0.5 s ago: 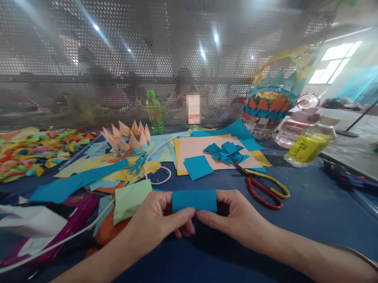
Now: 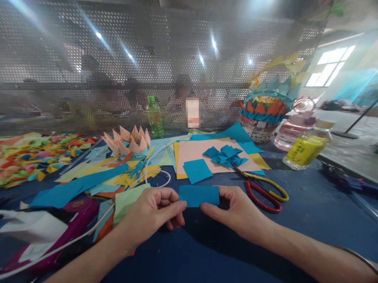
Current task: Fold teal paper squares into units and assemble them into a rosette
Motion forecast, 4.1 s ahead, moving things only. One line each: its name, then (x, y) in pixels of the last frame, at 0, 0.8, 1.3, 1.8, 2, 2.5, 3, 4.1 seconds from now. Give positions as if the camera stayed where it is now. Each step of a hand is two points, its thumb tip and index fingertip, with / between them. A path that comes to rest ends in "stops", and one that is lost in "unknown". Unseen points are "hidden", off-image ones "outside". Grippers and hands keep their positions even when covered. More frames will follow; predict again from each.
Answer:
teal paper piece: (199, 196) (191, 200) (193, 209) (196, 193) (195, 194) (191, 190) (196, 198) (194, 201)
left hand: (191, 206)/(180, 215) (192, 209)/(188, 209) (195, 219)/(180, 225) (181, 202)/(170, 210) (179, 202)/(171, 210) (174, 197)/(167, 204) (184, 206)/(177, 214) (184, 201)/(186, 195)
right hand: (201, 205)/(201, 212) (201, 208)/(206, 217) (200, 223)/(201, 227) (205, 205)/(209, 211) (205, 203)/(217, 210) (207, 200)/(213, 205) (208, 190)/(205, 183) (210, 191)/(203, 185)

